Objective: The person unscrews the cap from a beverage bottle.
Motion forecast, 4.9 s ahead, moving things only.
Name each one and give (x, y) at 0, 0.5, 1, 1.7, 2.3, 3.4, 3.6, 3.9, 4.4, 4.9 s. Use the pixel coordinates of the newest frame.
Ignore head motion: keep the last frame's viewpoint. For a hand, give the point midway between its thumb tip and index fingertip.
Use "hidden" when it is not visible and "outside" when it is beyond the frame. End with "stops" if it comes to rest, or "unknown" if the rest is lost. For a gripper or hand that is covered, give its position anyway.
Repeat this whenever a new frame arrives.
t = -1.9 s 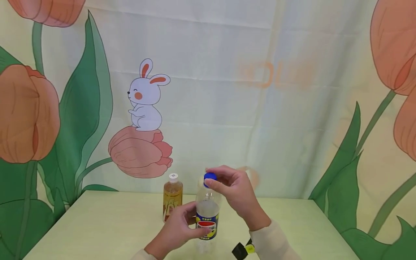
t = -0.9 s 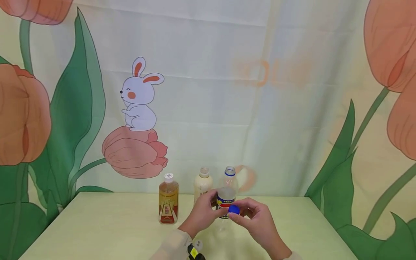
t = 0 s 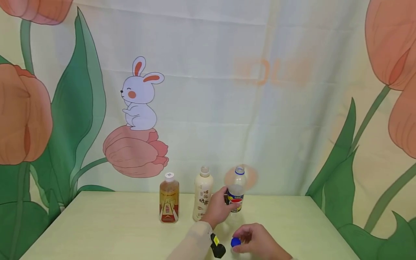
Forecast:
left hand: (230, 188) (229, 187) (227, 190) (221, 201) (200, 202) (169, 184) (172, 186) (171, 188) stops
right hand: (225, 230) (227, 232) (228, 232) (223, 216) (205, 213) (171, 174) (169, 170) stops

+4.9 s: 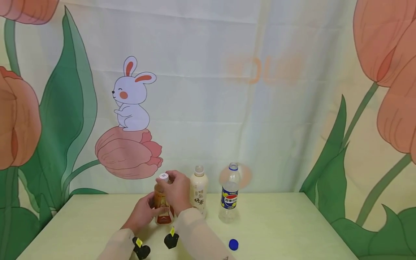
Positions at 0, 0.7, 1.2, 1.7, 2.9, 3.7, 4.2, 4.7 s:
amber-labeled tea bottle: (164, 201) (172, 207) (192, 219) (200, 224) (198, 226) (198, 223) (197, 221) (195, 221)
white bottle cap with QR code: (164, 176) (171, 180) (192, 187) (202, 191) (200, 192) (200, 189) (198, 188) (196, 189)
left hand: (168, 191) (176, 195) (193, 205) (200, 208) (197, 210) stops
right hand: (161, 170) (167, 175) (185, 183) (193, 185) (191, 186) (192, 185) (190, 185) (189, 185)

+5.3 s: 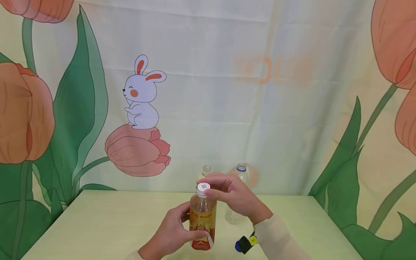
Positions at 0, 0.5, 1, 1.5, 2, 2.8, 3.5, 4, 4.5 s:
amber-labeled tea bottle: (203, 220) (204, 221) (204, 220) (203, 220) (202, 220) (203, 220) (198, 219) (188, 215) (173, 201)
white bottle cap with QR code: (203, 187) (206, 187) (206, 186) (204, 186) (204, 186) (205, 185) (199, 184) (198, 179) (183, 207)
left hand: (203, 207) (203, 206) (203, 205) (202, 205) (202, 205) (202, 205) (198, 205) (189, 202) (176, 190)
right hand: (197, 182) (196, 180) (198, 179) (197, 177) (198, 176) (198, 179) (193, 179) (193, 175) (179, 198)

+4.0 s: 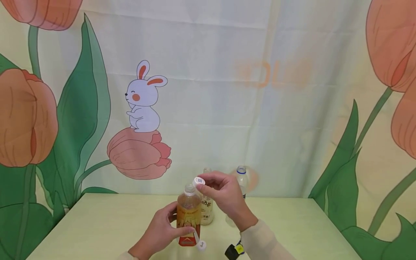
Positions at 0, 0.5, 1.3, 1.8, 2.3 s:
amber-labeled tea bottle: (189, 217) (174, 203) stops
white bottle cap with QR code: (199, 181) (184, 209) (164, 244) stops
left hand: (190, 205) (177, 192) stops
right hand: (194, 177) (180, 200) (163, 232) (162, 235) (162, 235)

